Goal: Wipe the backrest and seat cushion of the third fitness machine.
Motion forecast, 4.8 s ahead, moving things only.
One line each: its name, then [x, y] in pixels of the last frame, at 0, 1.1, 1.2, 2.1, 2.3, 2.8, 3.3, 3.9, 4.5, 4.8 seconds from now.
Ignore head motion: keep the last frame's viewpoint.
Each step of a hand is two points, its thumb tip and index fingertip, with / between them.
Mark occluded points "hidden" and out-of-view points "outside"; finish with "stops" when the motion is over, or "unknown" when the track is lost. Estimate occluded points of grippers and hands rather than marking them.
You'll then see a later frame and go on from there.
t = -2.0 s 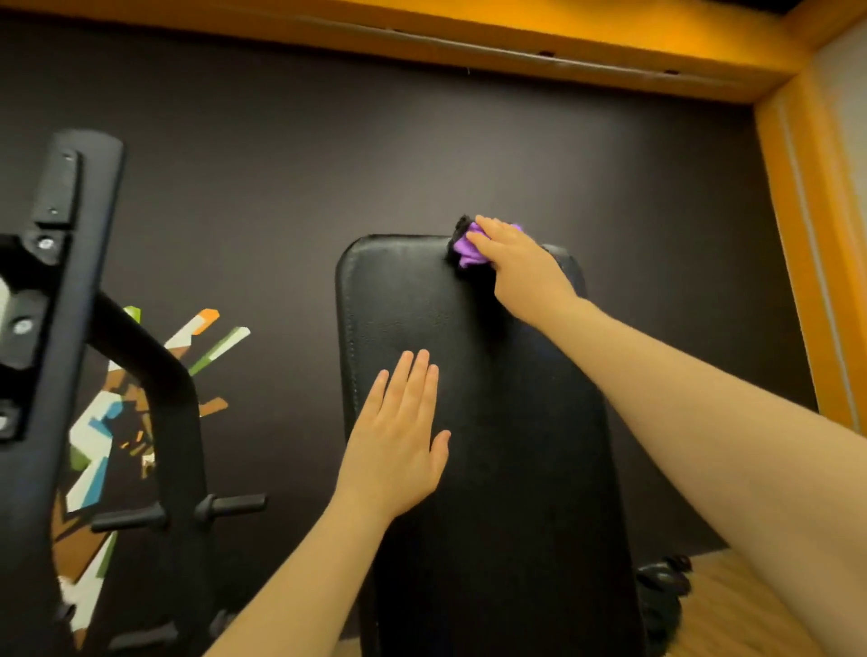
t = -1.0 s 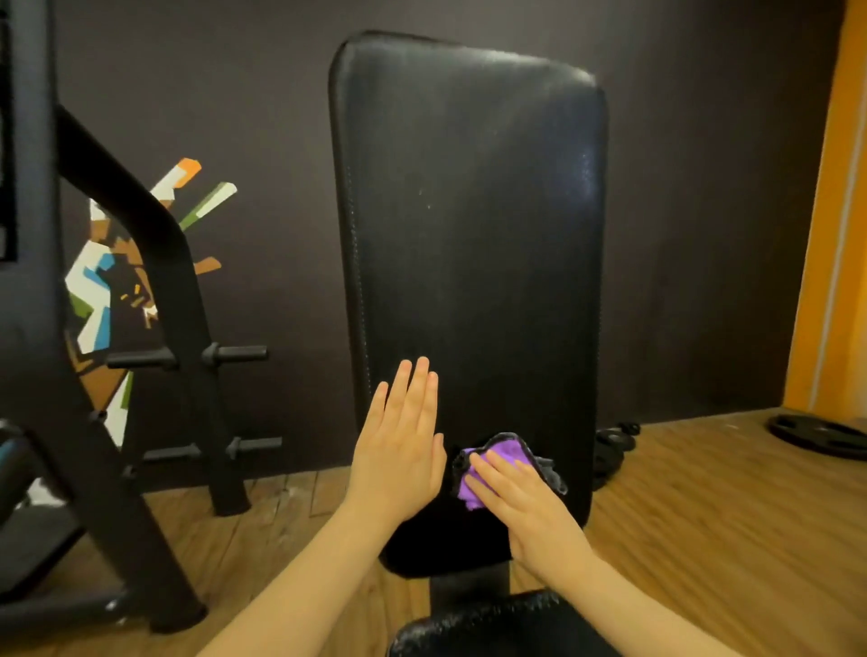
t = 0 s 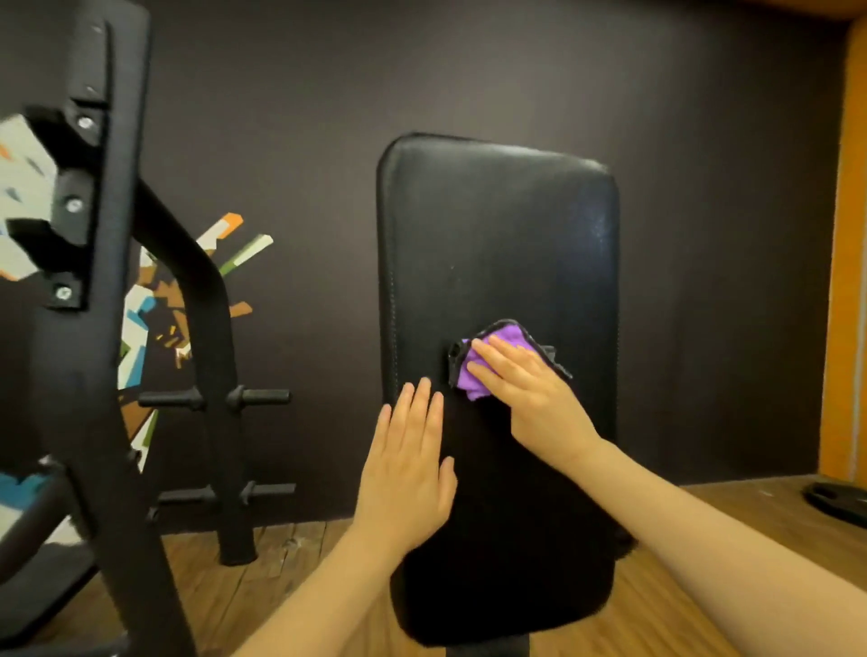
purple cleaning cloth with black trim: [501, 360] [460, 426] [467, 485] [414, 186] [411, 178] [420, 374] [466, 545] [588, 427] [618, 203] [618, 199]
left hand: [447, 460]/[431, 399] [411, 513]/[391, 453] [413, 530]/[393, 470] [425, 385]/[373, 335] [426, 389]/[376, 336] [403, 523]/[381, 458] [422, 595]/[386, 498] [510, 422]/[501, 357] [535, 357]/[517, 307] [532, 356]/[520, 303]
right hand: [513, 406]/[474, 362] [465, 483]/[429, 427] [468, 551]/[431, 490] [444, 213]/[406, 175] [414, 202]/[388, 163] [425, 425]/[392, 379] [488, 625]/[434, 565] [608, 467]/[571, 425] [626, 212]/[621, 183] [625, 196]/[617, 182]

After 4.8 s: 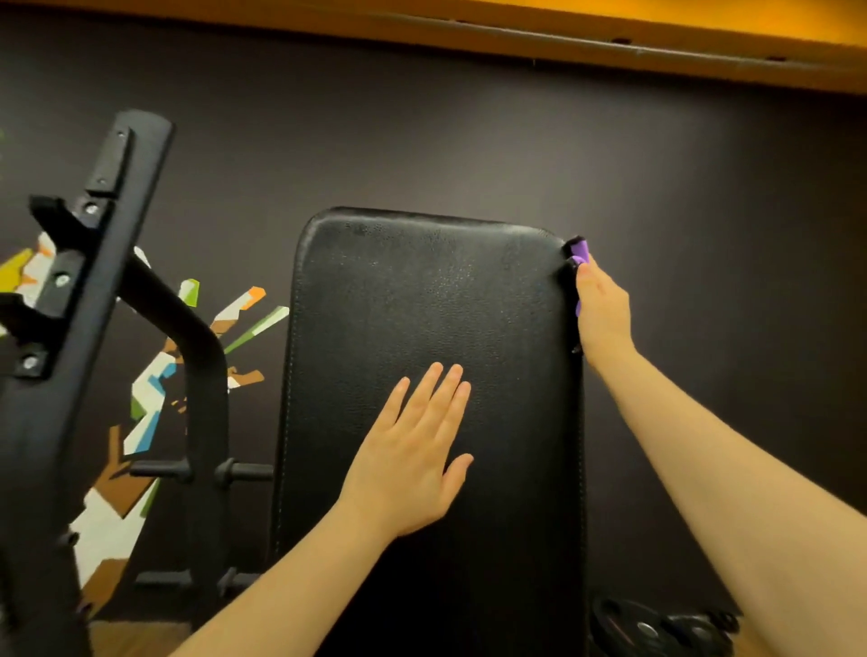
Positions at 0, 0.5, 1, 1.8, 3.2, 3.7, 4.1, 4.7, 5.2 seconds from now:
purple cleaning cloth with black trim: [577, 265] [579, 277] [586, 405] [590, 435] outside outside outside outside [453, 434]
left hand: [465, 453]/[455, 386] [463, 452]/[454, 385] [463, 452]/[452, 385] [463, 451]/[452, 385] [439, 608]/[442, 522] [436, 602]/[439, 517] [443, 604]/[438, 517] [437, 611]/[440, 524] [325, 531]/[317, 445]
right hand: [581, 262]/[576, 247] [570, 268]/[553, 268] [572, 401]/[568, 426] [578, 422]/[563, 438] outside outside outside outside [450, 468]/[434, 417]

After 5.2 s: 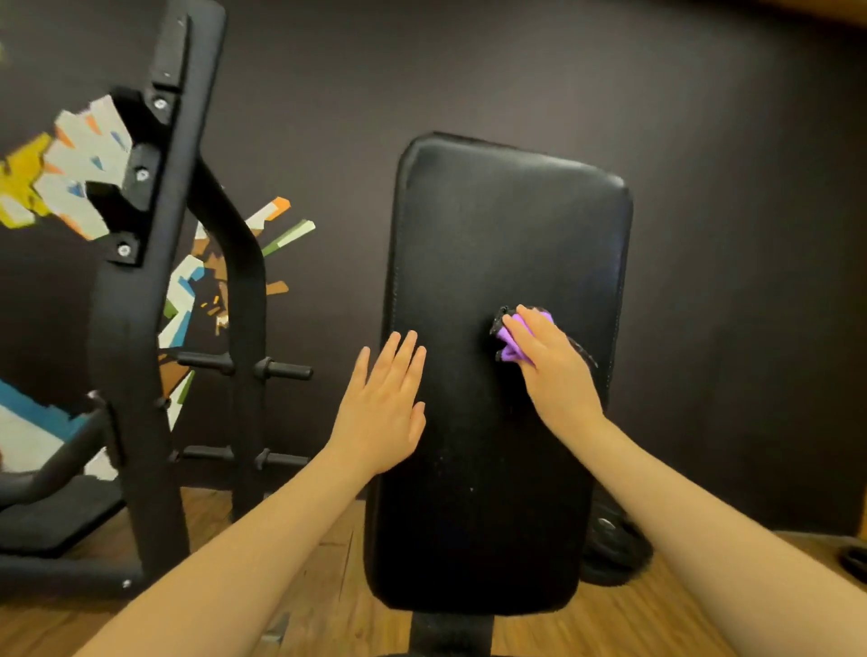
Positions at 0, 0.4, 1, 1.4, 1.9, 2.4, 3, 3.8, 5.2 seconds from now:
purple cleaning cloth with black trim: [524, 335] [443, 189] [411, 174] [398, 209] [398, 241] [394, 269] [393, 285] [388, 407] [408, 554]
left hand: [426, 394]/[421, 334] [406, 390]/[389, 336] [403, 392]/[384, 336] [402, 396]/[385, 348] [388, 396]/[370, 343] [397, 393]/[368, 345] [395, 455]/[367, 398] [383, 503]/[353, 448] [351, 534]/[361, 471]
right hand: [519, 359]/[511, 321] [446, 206]/[431, 186] [382, 211]/[403, 207] [372, 242]/[388, 238] [376, 272]/[385, 264] [374, 301]/[379, 289] [373, 313]/[384, 306] [343, 459]/[363, 434] [410, 590]/[377, 581]

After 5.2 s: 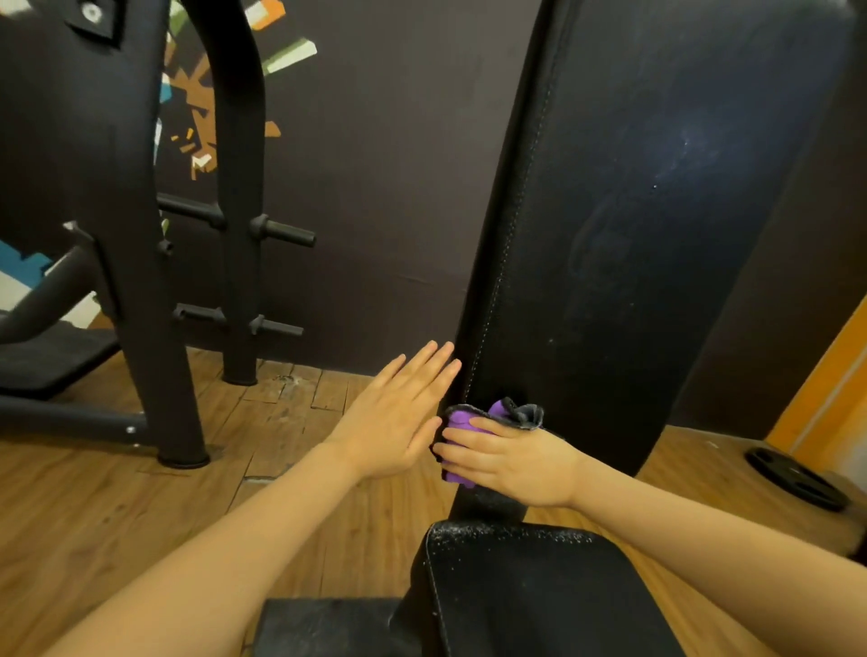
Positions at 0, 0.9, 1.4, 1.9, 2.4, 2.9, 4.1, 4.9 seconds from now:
purple cleaning cloth with black trim: [484, 438] [620, 279] [616, 249] [624, 265] [724, 216] [720, 252] [631, 409] [556, 510]
left hand: [438, 416]/[451, 352] [526, 328]/[522, 260] [549, 276]/[550, 211] [555, 278]/[552, 211] [555, 278]/[542, 216] [556, 279]/[539, 215] [529, 440]/[520, 375] [523, 553]/[485, 479]
right hand: [486, 470]/[450, 459] [618, 301]/[594, 261] [624, 277]/[590, 236] [608, 313]/[582, 250] [680, 223]/[689, 178] [705, 265]/[688, 226] [602, 433]/[606, 390] [546, 522]/[515, 482]

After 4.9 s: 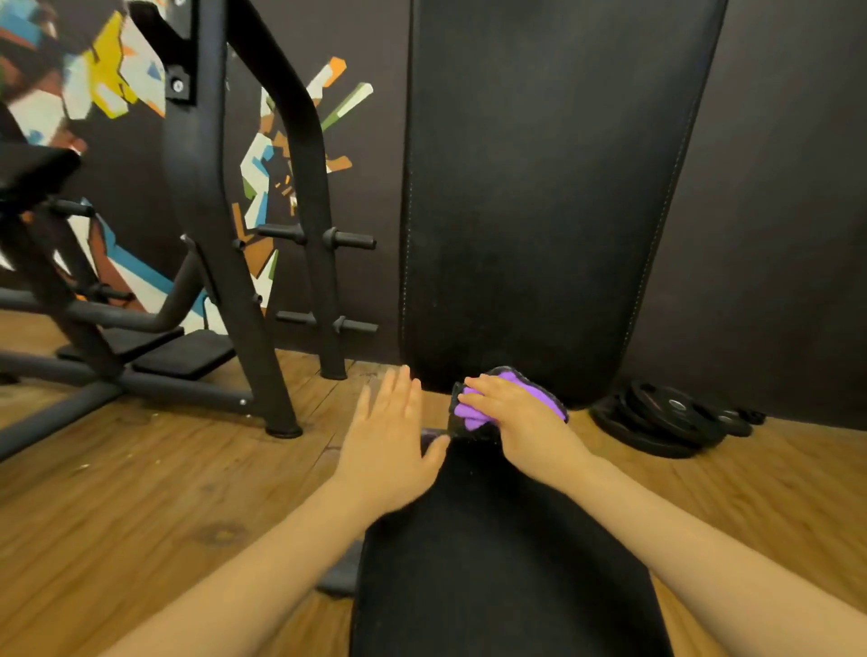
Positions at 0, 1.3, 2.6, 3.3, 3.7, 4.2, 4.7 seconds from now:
purple cleaning cloth with black trim: [501, 402] [442, 438] [531, 447] [509, 443] [441, 451] [463, 465] [588, 476]
left hand: [447, 424]/[420, 365] [417, 503]/[384, 449] [424, 504]/[385, 447] [422, 504]/[383, 446] [421, 495]/[369, 448] [434, 511]/[377, 448] [435, 515]/[381, 447]
right hand: [492, 414]/[459, 375] [407, 445]/[404, 432] [479, 452]/[472, 434] [467, 449]/[459, 430] [405, 465]/[391, 443] [437, 487]/[416, 462] [538, 467]/[528, 455]

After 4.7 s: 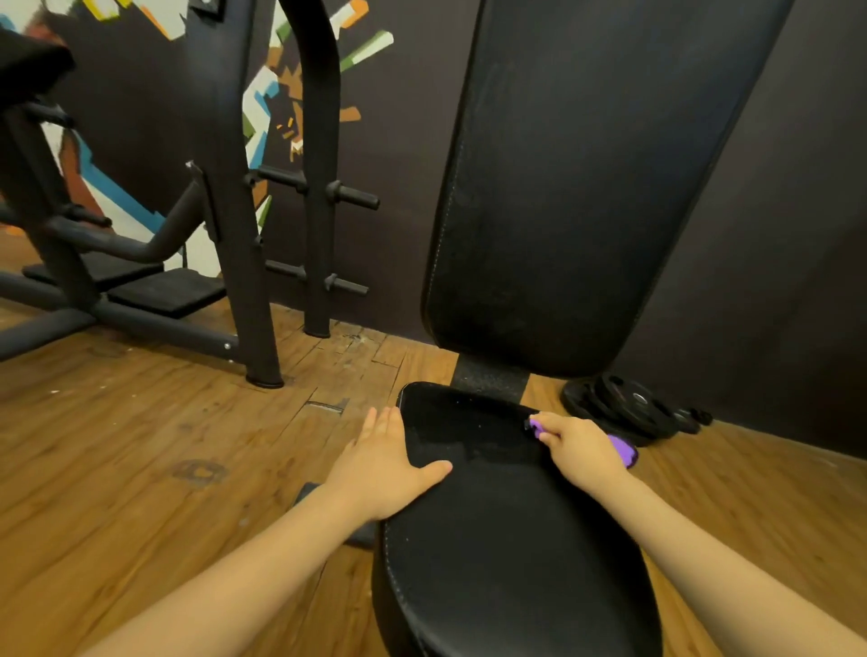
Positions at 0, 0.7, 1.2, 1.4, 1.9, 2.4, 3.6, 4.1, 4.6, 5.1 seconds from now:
purple cleaning cloth with black trim: [583, 440] [550, 424] [469, 399] [477, 418] [442, 392] [497, 436] [517, 422] [574, 453] [573, 463] [494, 411]
left hand: [449, 458]/[397, 395] [449, 455]/[398, 394] [448, 456]/[396, 395] [447, 456]/[396, 394] [447, 455]/[394, 394] [454, 464]/[396, 394] [449, 459]/[399, 395] [448, 460]/[400, 400] [452, 459]/[435, 407] [462, 429]/[442, 377]
right hand: [539, 428]/[528, 419] [521, 426]/[509, 408] [459, 397]/[447, 384] [460, 434]/[441, 406] [408, 394]/[390, 384] [481, 447]/[454, 426] [489, 431]/[468, 410] [549, 455]/[543, 427] [548, 467]/[537, 433] [465, 414]/[446, 386]

